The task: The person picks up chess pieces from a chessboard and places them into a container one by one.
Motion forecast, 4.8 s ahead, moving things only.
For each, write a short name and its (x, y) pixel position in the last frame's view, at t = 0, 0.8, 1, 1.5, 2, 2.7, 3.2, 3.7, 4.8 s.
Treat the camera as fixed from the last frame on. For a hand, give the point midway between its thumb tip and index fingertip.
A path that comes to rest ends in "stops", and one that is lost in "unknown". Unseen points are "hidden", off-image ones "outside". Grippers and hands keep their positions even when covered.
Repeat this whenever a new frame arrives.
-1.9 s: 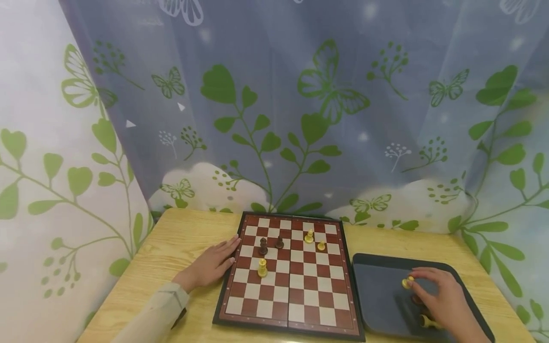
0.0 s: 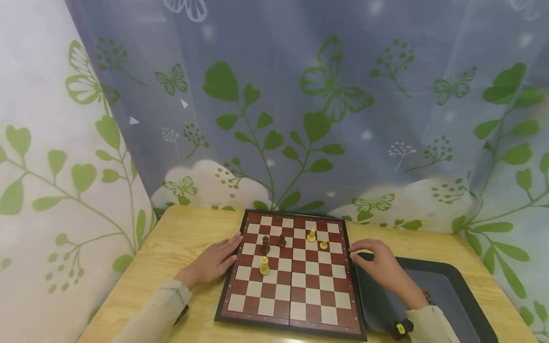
light yellow chess pawn: (324, 245) (324, 245) (324, 245) (323, 244) (323, 239) (340, 246) (358, 256) (372, 266) (384, 277)
right hand: (346, 249) (323, 238) (322, 238) (320, 239) (321, 234) (339, 242) (354, 249) (366, 257) (378, 266)

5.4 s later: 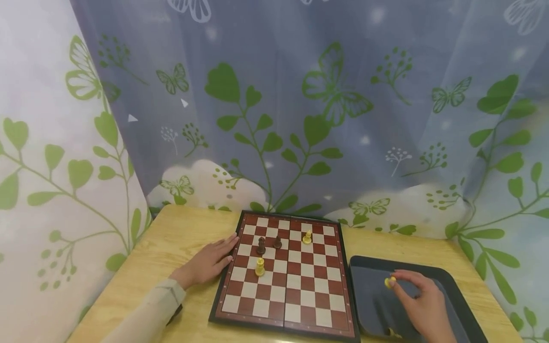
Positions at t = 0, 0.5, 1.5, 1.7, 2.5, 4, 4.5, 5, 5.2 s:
light yellow chess pawn: (389, 282) (393, 286) (400, 288) (400, 289) hidden hidden hidden hidden hidden
right hand: (383, 272) (387, 277) (393, 278) (393, 279) (373, 270) (307, 231) stops

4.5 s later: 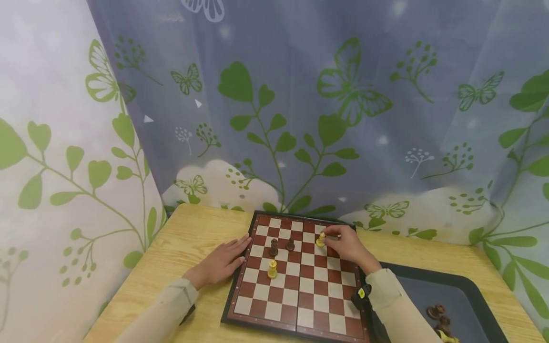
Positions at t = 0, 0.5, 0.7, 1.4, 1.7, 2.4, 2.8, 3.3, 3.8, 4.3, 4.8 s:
light yellow chess bishop: (321, 240) (320, 241) (320, 241) (322, 233) (324, 232) (333, 239) (344, 244) (357, 257) (367, 271) (376, 285) (384, 294)
right hand: (319, 233) (318, 233) (318, 234) (320, 227) (322, 226) (330, 231) (340, 237) (354, 248) (364, 260) (373, 273) (380, 281)

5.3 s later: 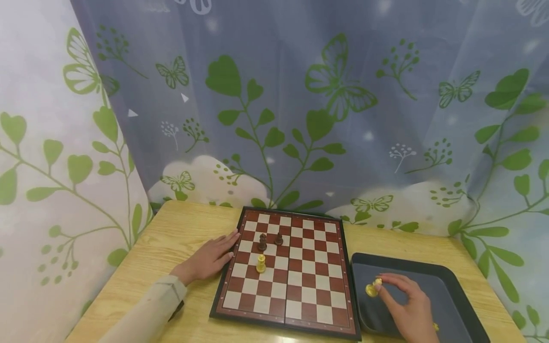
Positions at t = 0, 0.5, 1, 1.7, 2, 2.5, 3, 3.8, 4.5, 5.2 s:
light yellow chess bishop: (373, 288) (377, 286) (386, 286) (394, 289) (400, 290) (406, 292) (408, 293) (407, 307) stops
right hand: (369, 274) (374, 275) (382, 274) (389, 276) (395, 278) (402, 280) (403, 281) (401, 280) (376, 276) (309, 268)

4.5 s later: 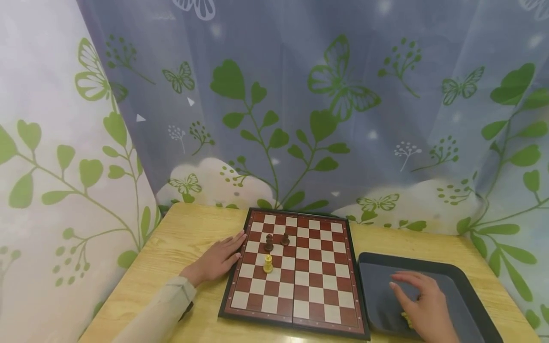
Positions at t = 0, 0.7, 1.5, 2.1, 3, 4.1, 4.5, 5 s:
light yellow chess rook: (268, 264) (268, 264) (268, 264) (268, 264) (268, 255) (290, 254) (302, 257) (325, 262)
right hand: (384, 275) (316, 267) (275, 257) (265, 254) (266, 245) (287, 244) (299, 248) (322, 251)

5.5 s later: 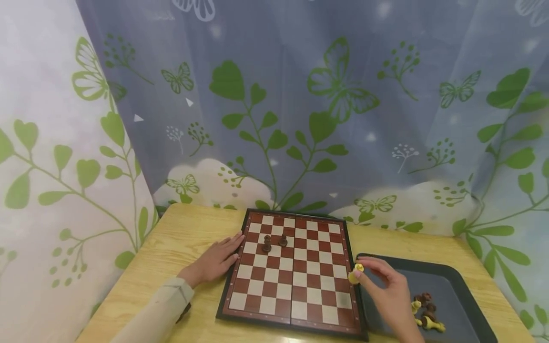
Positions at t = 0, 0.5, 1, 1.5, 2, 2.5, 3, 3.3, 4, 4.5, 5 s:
light yellow chess rook: (355, 274) (373, 279) (383, 282) (382, 281) (394, 284) (404, 286) (401, 289) (401, 291) (396, 294) stops
right hand: (352, 260) (367, 264) (376, 267) (377, 267) (388, 268) (398, 274) (395, 277) (395, 277) (395, 274) (374, 273) (326, 283)

